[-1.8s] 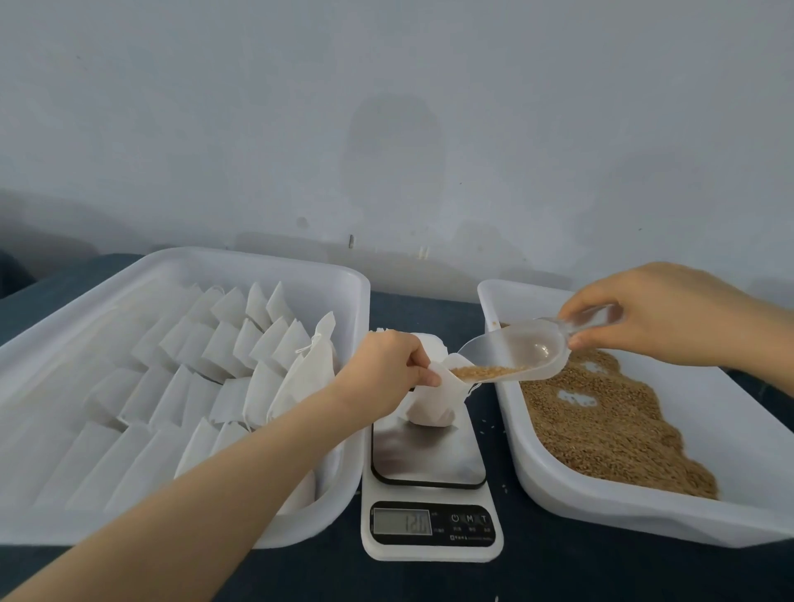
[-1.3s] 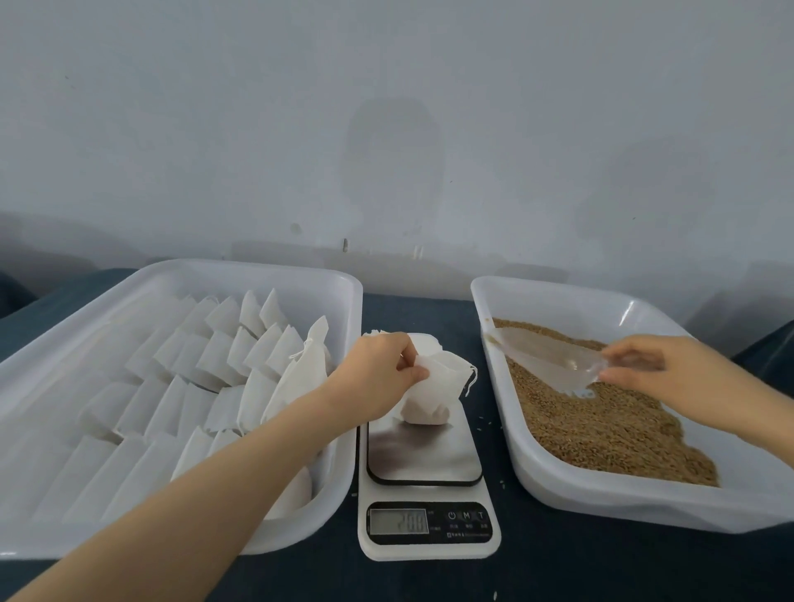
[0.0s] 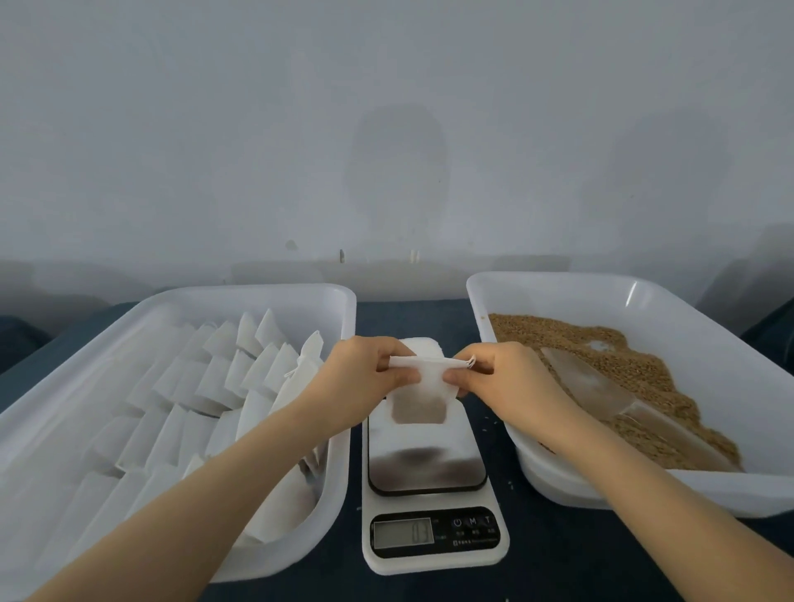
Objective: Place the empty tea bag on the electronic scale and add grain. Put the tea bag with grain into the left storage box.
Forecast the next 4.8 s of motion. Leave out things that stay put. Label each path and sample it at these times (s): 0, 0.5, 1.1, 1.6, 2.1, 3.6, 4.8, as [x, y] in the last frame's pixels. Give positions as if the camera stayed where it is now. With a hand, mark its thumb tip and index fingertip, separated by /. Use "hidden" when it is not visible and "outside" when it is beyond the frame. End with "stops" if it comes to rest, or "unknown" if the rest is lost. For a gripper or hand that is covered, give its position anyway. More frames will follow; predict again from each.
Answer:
white drawstring tea bag: [422, 390] [423, 404] [421, 405] [421, 404] [421, 406] [314, 271] [293, 325]
white drawstring tea bag: hidden hidden hidden hidden hidden [407, 355] [426, 357]
left hand: [418, 369]/[419, 369] [423, 392]/[422, 374] [423, 394]/[419, 373] [422, 393]/[418, 373] [428, 396]/[422, 372] [297, 271]/[304, 286] [390, 365]/[392, 366]
right hand: [446, 372]/[447, 379] [440, 383]/[435, 373] [441, 382]/[437, 369] [441, 381]/[437, 370] [437, 384]/[433, 377] [467, 362]/[458, 357] [464, 366]/[452, 359]

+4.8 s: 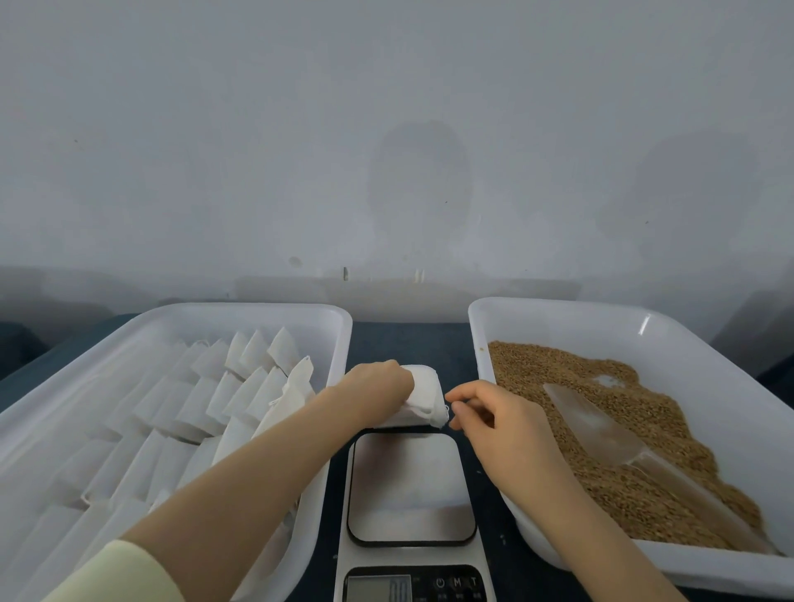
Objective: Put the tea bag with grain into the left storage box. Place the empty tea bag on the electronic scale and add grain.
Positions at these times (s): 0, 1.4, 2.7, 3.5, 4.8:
white drawstring tea bag: [417, 391] [418, 458] [406, 401] [424, 369] [412, 445]
left hand: [383, 394]/[384, 394] [413, 378]/[422, 394] [420, 386]/[411, 403] [404, 349]/[402, 339] [441, 448]/[426, 409]
right hand: [456, 403]/[444, 396] [449, 389]/[446, 412] [438, 392]/[441, 388] [450, 388]/[433, 381] [537, 367]/[524, 364]

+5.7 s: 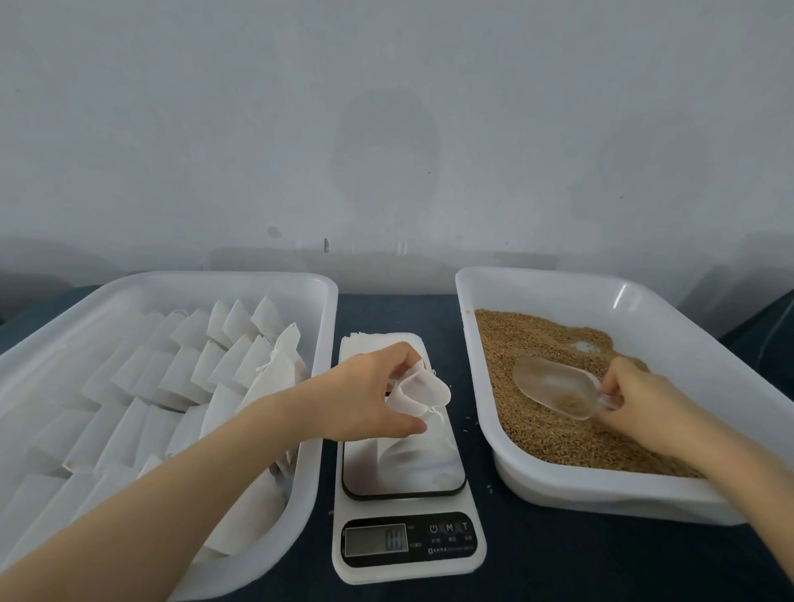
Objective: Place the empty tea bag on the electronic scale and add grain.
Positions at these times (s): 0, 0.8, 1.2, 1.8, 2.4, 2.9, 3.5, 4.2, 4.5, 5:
clear plastic scoop: [586, 395] [566, 409] [602, 389] [522, 345] [485, 337] [458, 326] [577, 352] [574, 397] [568, 399] [566, 393]
left hand: [429, 424]/[424, 383] [429, 425]/[425, 385] [432, 418]/[426, 378] [439, 411]/[420, 369] [442, 410]/[418, 374] [429, 408]/[415, 364] [427, 411]/[412, 377] [430, 414]/[412, 381] stops
right hand: [584, 409]/[602, 398] [566, 415]/[584, 419] [620, 425]/[632, 401] [549, 363]/[539, 333] [497, 338]/[483, 302] [457, 320]/[460, 292] [591, 372]/[617, 356] [587, 403]/[605, 397] [568, 413]/[596, 404] [563, 413]/[595, 402]

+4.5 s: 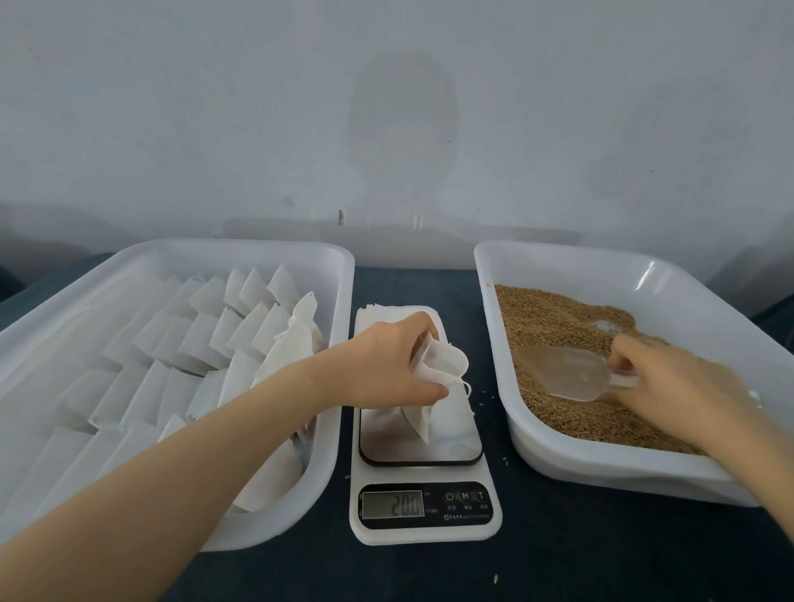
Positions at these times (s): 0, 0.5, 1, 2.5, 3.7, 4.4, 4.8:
clear plastic scoop: [591, 375] [589, 369] [588, 370] [564, 332] [492, 295] [574, 222] [610, 341]
right hand: [589, 390]/[619, 381] [584, 389]/[619, 379] [586, 388]/[612, 381] [595, 351]/[584, 313] [527, 277]/[514, 255] [593, 230]/[616, 195] [622, 355]/[642, 350]

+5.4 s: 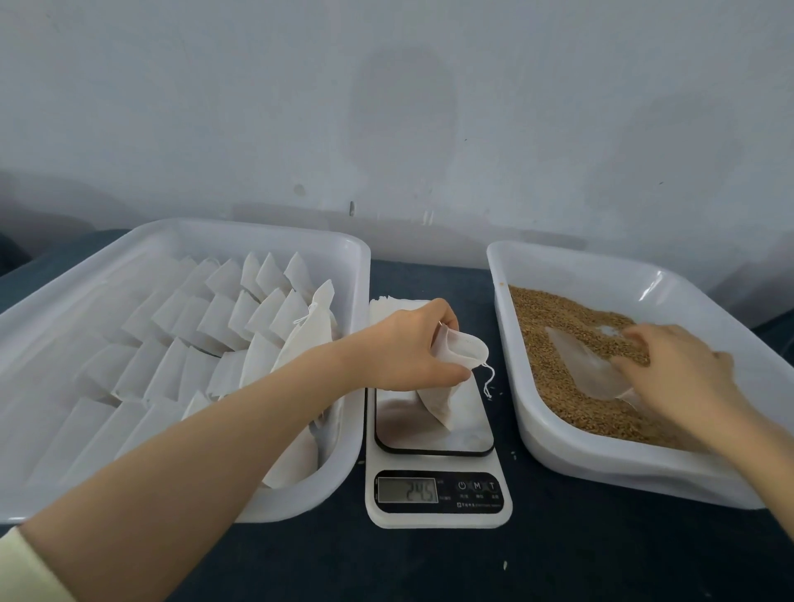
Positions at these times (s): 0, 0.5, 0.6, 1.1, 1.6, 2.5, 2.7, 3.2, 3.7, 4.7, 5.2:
white drawstring tea bag: [447, 377] [444, 377] [443, 376] [451, 369] [453, 362] [440, 370] stops
left hand: [469, 367]/[453, 331] [477, 355]/[457, 325] [477, 351]/[457, 325] [459, 349]/[466, 313] [442, 326]/[451, 337] [433, 356]/[401, 363] [429, 360]/[410, 369] [438, 361]/[436, 348] stops
right hand: [611, 358]/[622, 336] [450, 373]/[448, 360] [446, 369]/[448, 362] [460, 349]/[460, 354] [467, 341]/[467, 312] [466, 343]/[461, 342] [464, 347]/[458, 347] [460, 352]/[455, 340] [463, 351]/[455, 339] [464, 348]/[456, 337] [466, 346]/[458, 344]

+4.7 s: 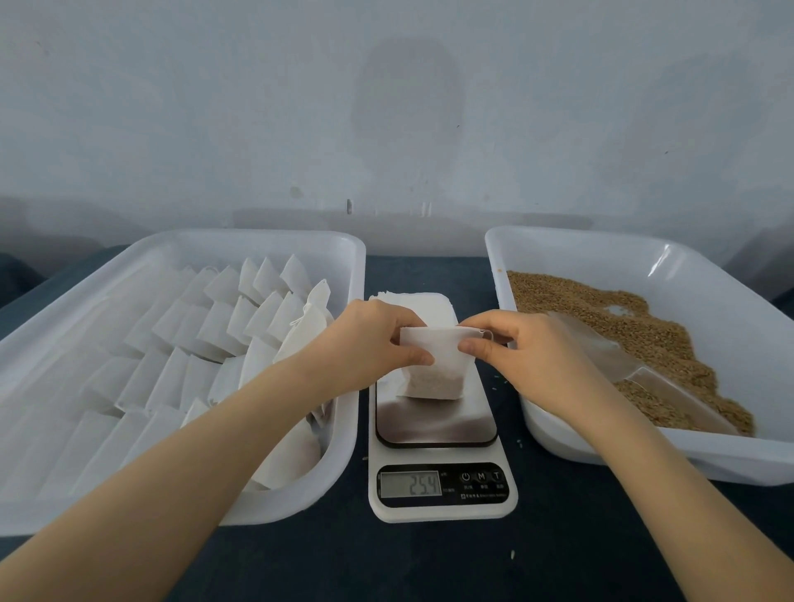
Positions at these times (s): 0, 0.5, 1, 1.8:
white drawstring tea bag: [435, 364] [435, 364] [436, 344] [318, 303]
left hand: [435, 354]/[429, 339] [434, 354]/[430, 341] [421, 324]/[384, 341] [310, 283]/[307, 291]
right hand: [459, 339]/[451, 327] [462, 336]/[454, 334] [474, 315]/[457, 307] [453, 340]/[436, 343]

